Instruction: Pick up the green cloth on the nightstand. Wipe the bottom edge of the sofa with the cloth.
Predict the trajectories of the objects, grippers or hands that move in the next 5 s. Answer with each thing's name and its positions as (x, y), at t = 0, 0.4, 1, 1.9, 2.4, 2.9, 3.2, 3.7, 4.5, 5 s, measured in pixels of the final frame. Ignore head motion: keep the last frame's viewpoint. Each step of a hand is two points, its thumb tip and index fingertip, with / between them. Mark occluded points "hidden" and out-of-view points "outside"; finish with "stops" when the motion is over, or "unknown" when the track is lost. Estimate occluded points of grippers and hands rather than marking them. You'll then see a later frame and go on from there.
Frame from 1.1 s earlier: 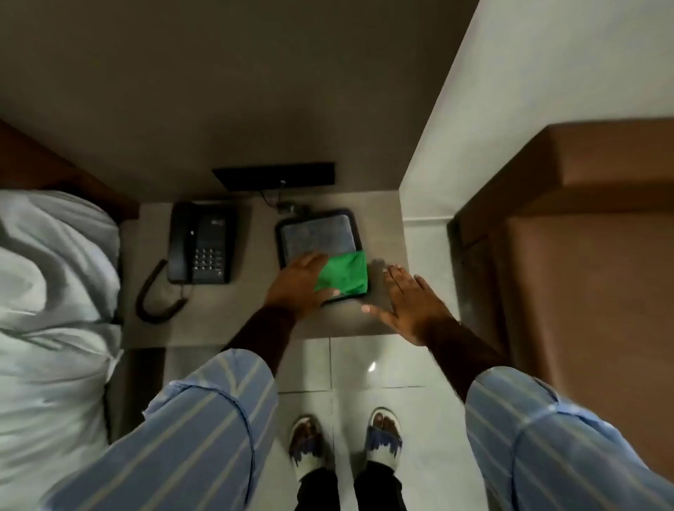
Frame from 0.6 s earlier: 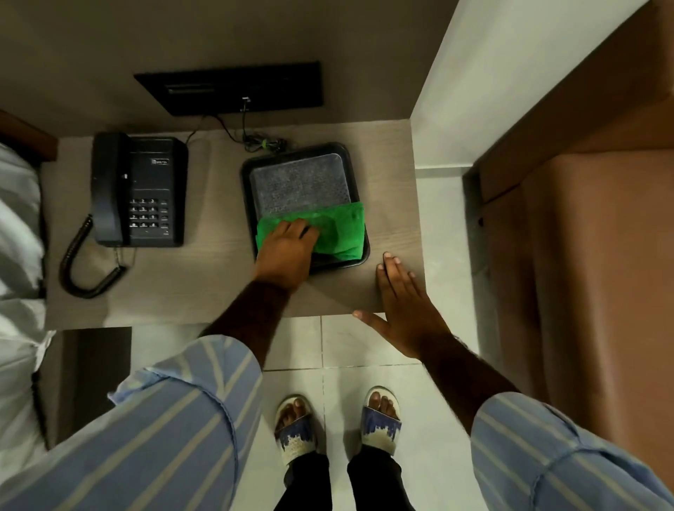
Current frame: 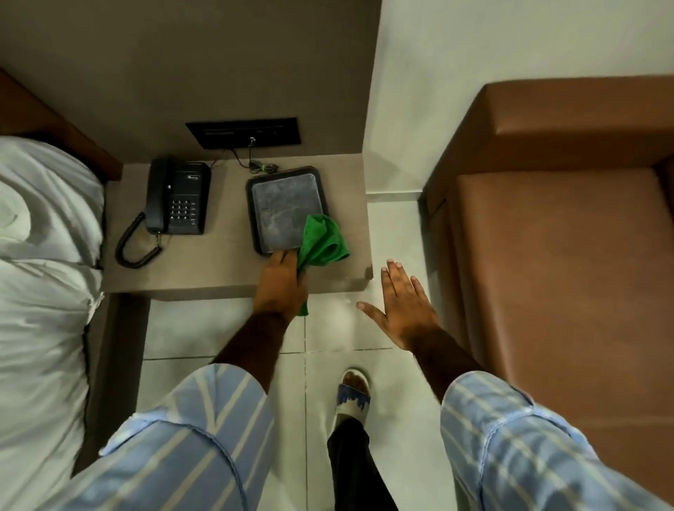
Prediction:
green cloth: (318, 247) (370, 356) (427, 422) (458, 394) (464, 426) (469, 465) outside outside (462, 411) (458, 390)
left hand: (302, 270)/(296, 259) (364, 379)/(355, 372) (431, 436)/(426, 427) (465, 413)/(460, 402) (473, 445)/(469, 438) (474, 488)/(472, 479) outside outside (473, 436)/(471, 426) (468, 413)/(464, 402)
right hand: (362, 298)/(385, 266) (417, 419)/(443, 374) (510, 446)/(540, 423) stops

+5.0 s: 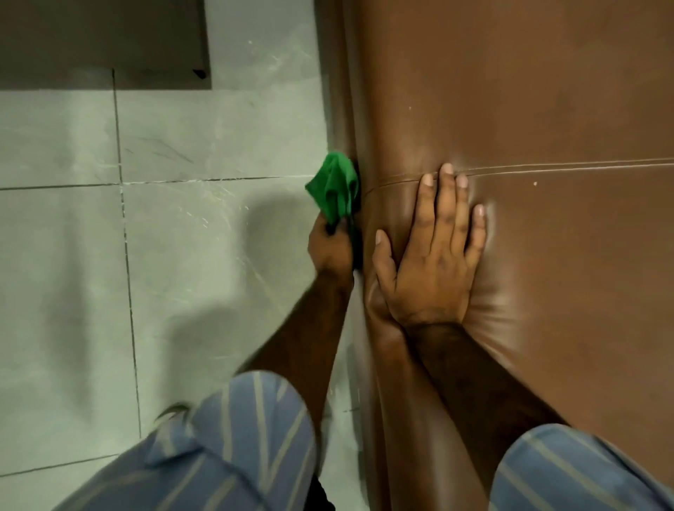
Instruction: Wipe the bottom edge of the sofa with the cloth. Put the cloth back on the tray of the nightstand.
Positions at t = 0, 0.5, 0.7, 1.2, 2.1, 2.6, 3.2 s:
green cloth: (336, 193) (338, 207) (342, 275) (346, 329) (45, 134) outside outside
left hand: (347, 222)/(345, 211) (349, 230)/(353, 229) (344, 284)/(344, 285) (347, 342)/(344, 337) outside/(0, 131) outside outside
right hand: (388, 224)/(441, 175) (389, 225)/(442, 175) (388, 226)/(441, 176) (388, 223)/(441, 175) outside outside outside

